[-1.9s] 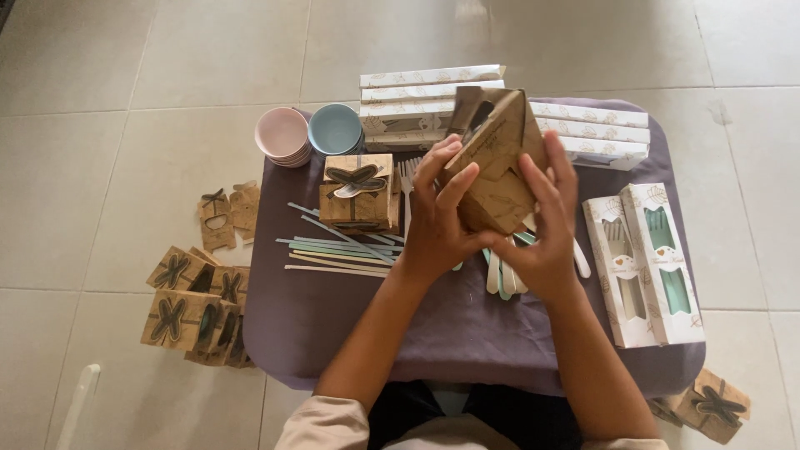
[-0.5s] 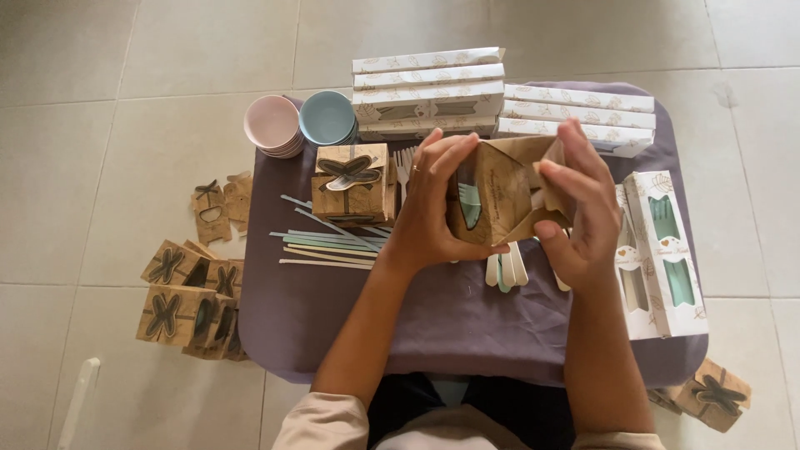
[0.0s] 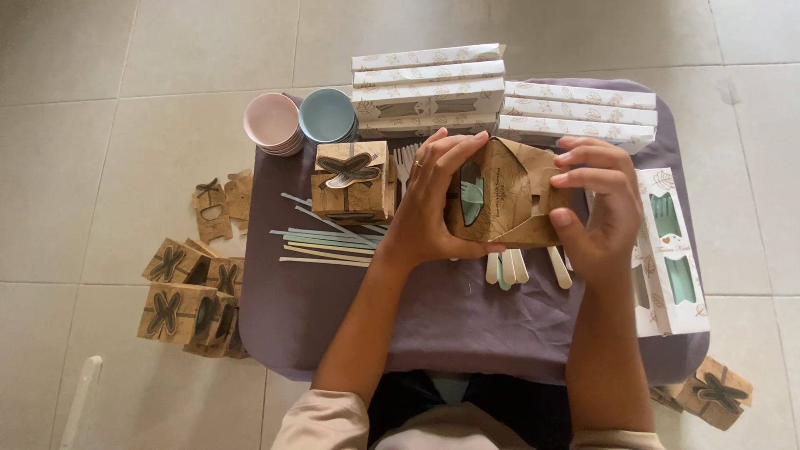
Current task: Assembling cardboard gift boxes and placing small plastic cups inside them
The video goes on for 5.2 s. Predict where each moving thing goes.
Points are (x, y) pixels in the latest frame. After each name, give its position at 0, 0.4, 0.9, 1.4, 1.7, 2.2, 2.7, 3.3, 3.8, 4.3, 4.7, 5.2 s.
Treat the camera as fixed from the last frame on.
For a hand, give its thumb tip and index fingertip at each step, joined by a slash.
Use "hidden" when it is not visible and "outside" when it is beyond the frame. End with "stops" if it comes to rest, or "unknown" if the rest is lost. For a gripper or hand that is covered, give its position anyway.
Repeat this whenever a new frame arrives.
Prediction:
brown cardboard gift box with bow: (510, 191) (503, 190) (498, 189) (511, 188) (507, 180) (535, 159) (517, 154) (511, 170) (511, 166) (528, 185) (512, 185) (513, 190)
left hand: (511, 255)/(481, 138) (514, 250)/(486, 136) (508, 252)/(471, 134) (521, 259)/(476, 131) (512, 252)/(469, 127) (447, 182)/(463, 122) (497, 238)/(415, 102) (488, 199)/(468, 113) (470, 203)/(457, 173) (457, 181)/(470, 136) (447, 164)/(509, 171) (465, 172)/(512, 175)
right hand: (545, 216)/(557, 179) (535, 204)/(543, 180) (546, 215)/(519, 178) (553, 188)/(548, 127) (539, 230)/(571, 121) (516, 190)/(605, 181) (545, 219)/(610, 108) (530, 209)/(541, 143) (578, 165)/(563, 151) (596, 166)/(596, 147) (545, 166)/(547, 118) (548, 173)/(568, 143)

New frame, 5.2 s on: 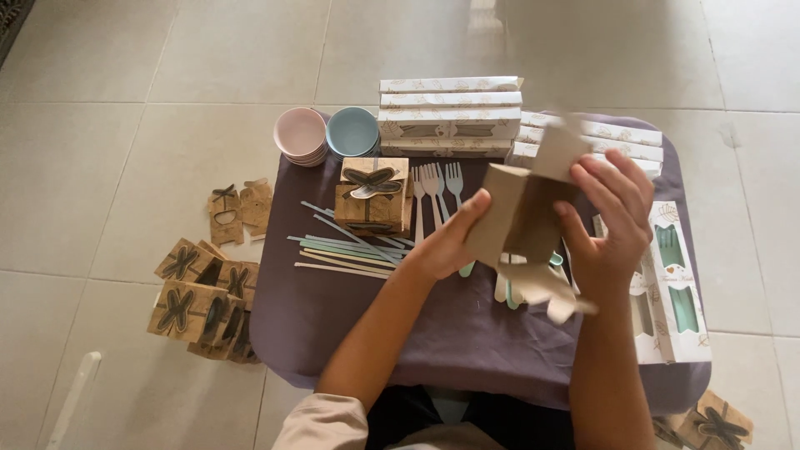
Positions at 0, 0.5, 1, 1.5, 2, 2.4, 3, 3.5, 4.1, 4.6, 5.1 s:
brown cardboard gift box with bow: (525, 215) (519, 227) (493, 189) (523, 174) (530, 194) (528, 190) (519, 192) (480, 200) (470, 190) (476, 188) (499, 181)
small pink plastic cup: (300, 131) (300, 131) (300, 131) (300, 131) (309, 125) (305, 125) (271, 117) (480, 154) (465, 183) (462, 183) (490, 181)
left hand: (481, 196)/(524, 202) (480, 201)/(517, 179) (451, 165)/(504, 180) (484, 191)/(508, 198) (493, 171)/(528, 190) (491, 166)/(524, 188) (471, 184)/(508, 192) (429, 177)/(499, 173) (417, 182)/(499, 170) (434, 189)/(483, 167) (458, 184)/(480, 159)
right hand: (560, 202)/(579, 175) (548, 216)/(565, 184) (495, 242)/(506, 232) (296, 174)/(288, 139) (322, 148)/(319, 149) (318, 147)/(312, 145) (316, 112)/(294, 125) (515, 187)/(511, 184) (506, 256)/(508, 230) (473, 240)/(497, 184) (504, 244)/(527, 193)

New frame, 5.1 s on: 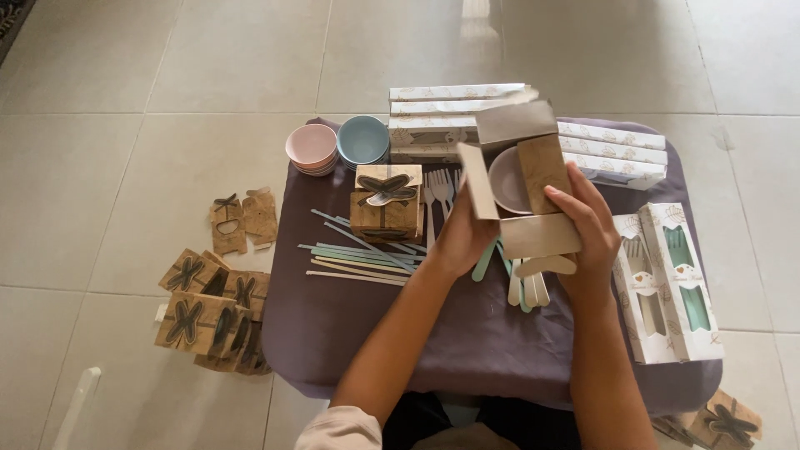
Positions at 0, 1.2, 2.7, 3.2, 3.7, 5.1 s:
brown cardboard gift box with bow: (519, 179) (556, 177) (522, 193) (525, 209) (523, 207) (519, 211)
left hand: (477, 183)/(494, 158) (523, 213)/(493, 151) (512, 200)/(479, 150) (522, 219)/(516, 173) (526, 219)/(527, 217) (513, 200)/(511, 192)
right hand: (528, 239)/(549, 189) (562, 207)/(603, 177) (556, 210)/(610, 187) (532, 210)/(541, 198) (540, 207)/(540, 203) (531, 211)/(533, 218)

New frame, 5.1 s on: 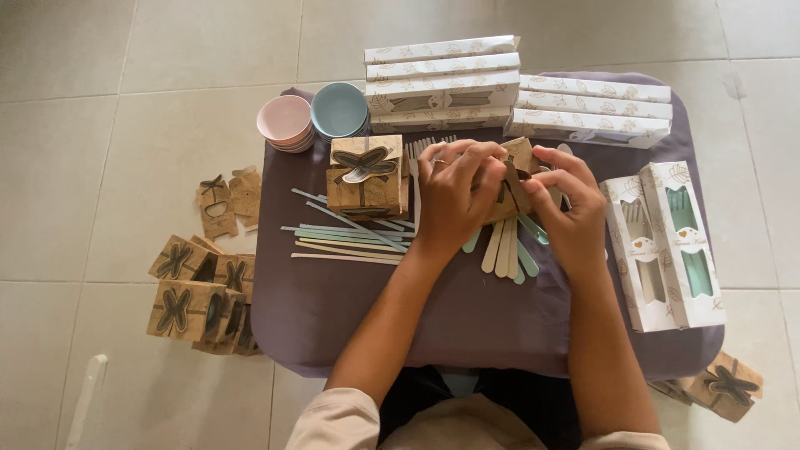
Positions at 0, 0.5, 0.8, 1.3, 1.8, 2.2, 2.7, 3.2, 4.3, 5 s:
brown cardboard gift box with bow: (512, 179) (509, 181) (511, 181) (505, 182) (513, 171) (547, 172) (551, 175) (545, 170) (531, 231) (544, 234)
small pink plastic cup: hidden hidden hidden hidden hidden (547, 180) (563, 180) (566, 166) hidden hidden
brown cardboard gift box with bow: (365, 172) (365, 172) (365, 172) (365, 172) (365, 172) (365, 172) (365, 172) (365, 172) (480, 300) (479, 300)
left hand: (505, 167)/(504, 158) (514, 175)/(498, 167) (499, 167)/(496, 161) (492, 161)/(487, 143) (464, 167)/(463, 122) (514, 190)/(504, 115) (538, 232)/(508, 129) (356, 232)/(312, 124) (459, 311)/(448, 286) (475, 295)/(454, 293)
right hand: (526, 179)/(529, 186) (516, 183)/(524, 182) (532, 179)/(532, 186) (512, 199)/(532, 187) (488, 222)/(563, 151) (603, 195)/(593, 141) (606, 189)/(568, 153) (607, 183)/(556, 145) (526, 278)/(560, 238) (506, 314)/(521, 315)

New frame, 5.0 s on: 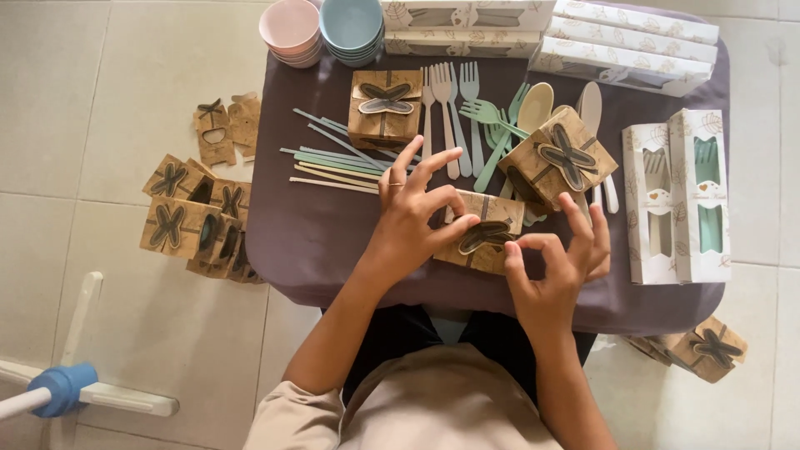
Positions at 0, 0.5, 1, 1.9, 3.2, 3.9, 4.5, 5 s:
brown cardboard gift box with bow: (559, 160) (559, 160) (559, 160) (485, 237) (453, 241) (484, 231) (459, 222) (452, 228)
brown cardboard gift box with bow: (480, 233) (479, 233) (478, 233) hidden hidden (414, 226) (414, 226) hidden
left hand: (478, 220)/(456, 217) (477, 217)/(459, 220) (475, 237)/(475, 194) (430, 209)/(448, 194) (405, 269)/(414, 197) (388, 290)/(398, 206) (417, 306)/(427, 284) (390, 240)/(377, 176)
right hand: (507, 243)/(522, 245) (500, 251)/(512, 243) (506, 241)/(531, 230) (490, 285)/(502, 239) (444, 288)/(516, 196) (465, 280)/(497, 201) (459, 254)/(484, 194) (488, 261)/(538, 182)

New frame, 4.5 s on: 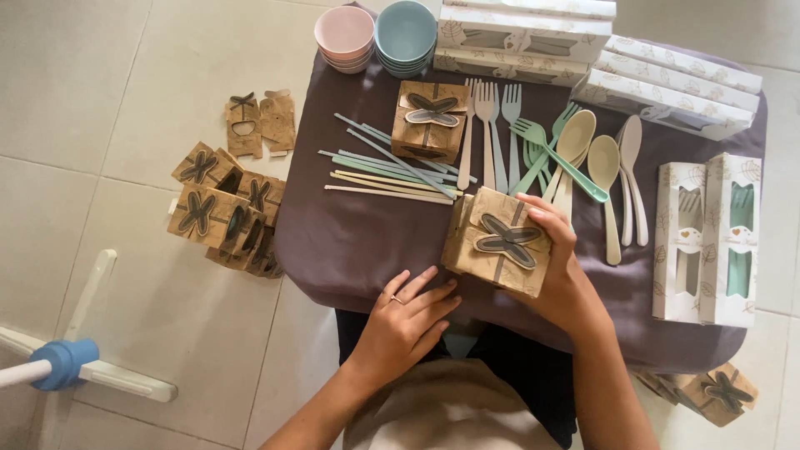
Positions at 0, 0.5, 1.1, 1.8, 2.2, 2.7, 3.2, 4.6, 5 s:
brown cardboard gift box with bow: (430, 119) (430, 119) (430, 119) (517, 257) (500, 260) (495, 253) (513, 249) (554, 249) (559, 265)
left hand: (445, 319)/(457, 298) (439, 253)/(424, 187) (440, 172)/(444, 69) (506, 315)/(542, 186) (467, 292)/(461, 180) (464, 317)/(445, 189) (461, 281)/(451, 176) (463, 286)/(441, 195) (453, 267)/(484, 209)
right hand: (493, 271)/(530, 216) (527, 283)/(584, 210) (568, 291)/(640, 229) (577, 288)/(615, 226) (509, 342)/(567, 243) (489, 329)/(581, 219) (498, 316)/(516, 239) (505, 311)/(600, 257) (536, 304)/(582, 268)

